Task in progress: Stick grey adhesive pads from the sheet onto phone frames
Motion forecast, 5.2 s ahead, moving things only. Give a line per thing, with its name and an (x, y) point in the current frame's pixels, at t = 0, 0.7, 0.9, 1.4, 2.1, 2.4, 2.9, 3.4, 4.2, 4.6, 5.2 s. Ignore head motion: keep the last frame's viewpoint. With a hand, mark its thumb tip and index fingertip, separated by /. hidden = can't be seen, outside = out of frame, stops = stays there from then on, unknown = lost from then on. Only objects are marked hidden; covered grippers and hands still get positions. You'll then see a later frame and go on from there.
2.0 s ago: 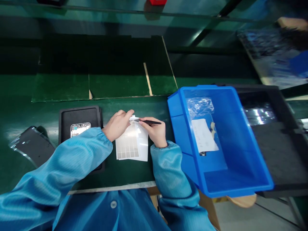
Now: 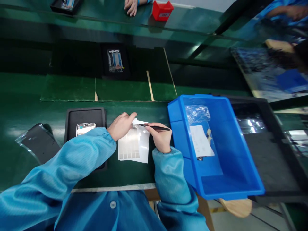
black tweezers: (156, 128) (124, 135) (115, 136) (108, 135) (100, 134) stops
white sheet of grey adhesive pads: (131, 142) (126, 136) stops
small grey adhesive pad: (138, 124) (100, 139) (93, 140) (90, 138) (84, 136) stops
left hand: (130, 125)/(137, 116) (99, 139)/(98, 126) (91, 139)/(90, 126) (78, 139)/(78, 125) (78, 144)/(77, 135) stops
right hand: (145, 126)/(148, 125) (112, 137)/(116, 133) (103, 138)/(108, 134) (97, 136)/(101, 133) (88, 132)/(93, 132) stops

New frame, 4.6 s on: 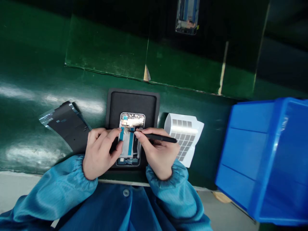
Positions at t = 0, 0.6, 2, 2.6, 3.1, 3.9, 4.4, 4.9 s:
black tweezers: (155, 136) (155, 136) (158, 136) (163, 136) (163, 135) (176, 141) (178, 152) (214, 162)
black foam tray with phone frame: (132, 130) (132, 130) (132, 130) (132, 130) (132, 130) (130, 132) (128, 134) (86, 121)
left hand: (118, 141)/(120, 129) (119, 141)/(122, 130) (121, 141)/(126, 130) (116, 145)/(125, 133) (116, 144)/(126, 133) (106, 141)/(94, 124) (106, 143)/(89, 123) unknown
right hand: (137, 131)/(142, 131) (137, 131)/(142, 132) (140, 132)/(146, 130) (145, 130)/(150, 129) (145, 131)/(150, 130) (161, 133)/(165, 133) (176, 148)/(176, 146) (203, 155)/(205, 151)

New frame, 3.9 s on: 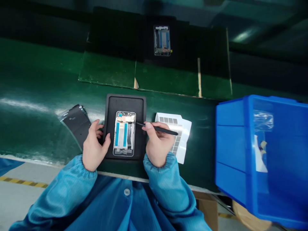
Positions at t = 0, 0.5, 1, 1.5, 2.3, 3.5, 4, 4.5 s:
black tweezers: (158, 129) (161, 139) (188, 144) (212, 130) (196, 124) (197, 124) (200, 125) (200, 142)
black foam tray with phone frame: (125, 128) (124, 129) (75, 113) (37, 101) stops
small grey adhesive pad: hidden hidden hidden hidden hidden hidden (178, 120) (167, 135)
right hand: (146, 123)/(151, 124) (159, 134)/(161, 136) (178, 139)/(182, 137) (197, 126)/(201, 124) (184, 122)/(186, 120) (184, 122)/(187, 120) (186, 123)/(190, 122) (180, 137)/(188, 136)

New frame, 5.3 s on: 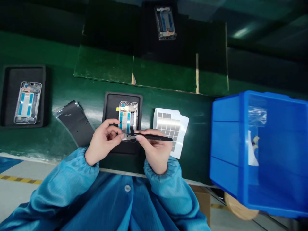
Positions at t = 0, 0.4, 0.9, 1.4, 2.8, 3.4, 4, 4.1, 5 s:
black tweezers: (151, 137) (146, 135) (150, 122) (146, 114) stops
small grey adhesive pad: (126, 137) (123, 136) (128, 122) (127, 112) stops
left hand: (124, 134)/(119, 123) (122, 132)/(117, 121) (112, 125)/(111, 114) (117, 122)/(120, 113) (118, 122)/(120, 113) (118, 122)/(119, 113) (118, 122)/(120, 112) (118, 122)/(121, 111) (119, 124)/(125, 113)
right hand: (136, 134)/(140, 132) (132, 134)/(137, 132) (135, 119)/(139, 120) (134, 112)/(136, 112) stops

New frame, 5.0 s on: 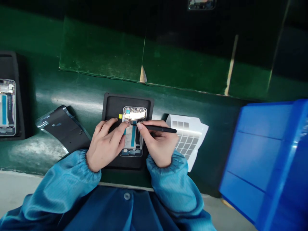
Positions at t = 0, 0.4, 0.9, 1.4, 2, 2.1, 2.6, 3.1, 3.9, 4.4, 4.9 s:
black tweezers: (156, 128) (157, 128) (158, 128) (160, 125) (161, 125) (161, 124) (171, 143) (180, 169) (247, 37) hidden hidden
black foam tray with phone frame: (128, 132) (128, 132) (128, 132) (128, 132) (128, 132) (128, 132) (125, 136) (106, 154) outside stops
small grey adhesive pad: (130, 123) (131, 122) (131, 122) (131, 122) (131, 122) (131, 122) (130, 122) (116, 127) hidden hidden hidden
left hand: (121, 135)/(128, 123) (121, 134)/(126, 121) (122, 135)/(131, 123) (122, 138)/(132, 126) (119, 135)/(128, 123) (119, 138)/(129, 127) (103, 135)/(93, 118) (84, 139)/(67, 119) outside (111, 58)/(102, 35) (41, 82)/(17, 55)
right hand: (139, 124)/(143, 123) (140, 124)/(144, 123) (141, 124)/(145, 123) (145, 121)/(149, 121) (146, 121)/(150, 121) (145, 121)/(149, 121) (156, 137)/(157, 134) (167, 165)/(166, 153) (227, 25)/(217, 34) unknown

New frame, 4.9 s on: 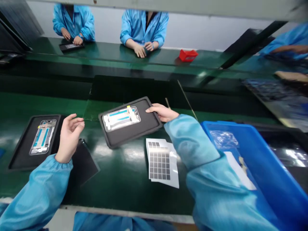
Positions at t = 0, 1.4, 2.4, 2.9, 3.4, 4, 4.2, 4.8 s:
black tweezers: hidden (156, 162) (109, 165) (107, 165) (106, 165) (156, 163) (180, 168) (173, 147)
left hand: (86, 123)/(78, 116) (100, 166)/(99, 160) (90, 171)/(90, 172) (89, 173)/(89, 173) (88, 172)/(89, 173) (102, 169)/(101, 154) (136, 161)/(142, 149) (151, 144)/(159, 138)

